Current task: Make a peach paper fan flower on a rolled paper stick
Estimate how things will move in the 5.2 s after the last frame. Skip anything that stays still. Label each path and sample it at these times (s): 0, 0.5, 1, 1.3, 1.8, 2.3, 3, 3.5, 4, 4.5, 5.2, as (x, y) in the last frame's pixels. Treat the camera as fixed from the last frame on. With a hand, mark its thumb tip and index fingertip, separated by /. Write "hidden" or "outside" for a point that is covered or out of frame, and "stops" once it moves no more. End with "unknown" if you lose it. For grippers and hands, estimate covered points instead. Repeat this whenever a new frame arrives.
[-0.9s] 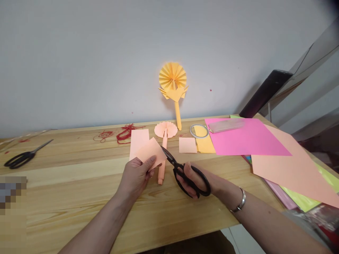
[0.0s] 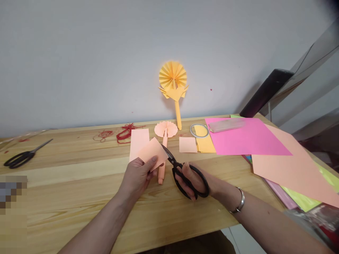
small peach paper square: (153, 152) (153, 153) (153, 152) (145, 147) (143, 147) (143, 148) (143, 148) (143, 147) (144, 147) (154, 154) (149, 169)
large black scissors: (184, 174) (183, 174) (186, 173) (188, 172) (187, 175) (187, 175) (187, 175) (186, 175) (187, 175) (187, 173) (189, 200)
left hand: (160, 156)/(155, 165) (160, 156)/(154, 166) (158, 156)/(157, 159) (152, 152)/(151, 154) (151, 152)/(149, 152) (152, 152)/(149, 151) (152, 151)/(149, 152) (151, 151)/(149, 151) (151, 151)/(150, 153) (159, 157)/(158, 161) (158, 173)/(159, 176)

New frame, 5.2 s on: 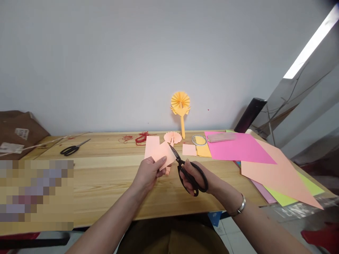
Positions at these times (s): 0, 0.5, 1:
small peach paper square: (164, 154) (163, 172) (163, 150)
large black scissors: (187, 169) (194, 204) (186, 165)
left hand: (169, 156)/(169, 160) (169, 177)/(169, 173) (169, 151)/(167, 154)
right hand: (185, 159)/(183, 179) (194, 190)/(185, 212) (187, 147)/(180, 170)

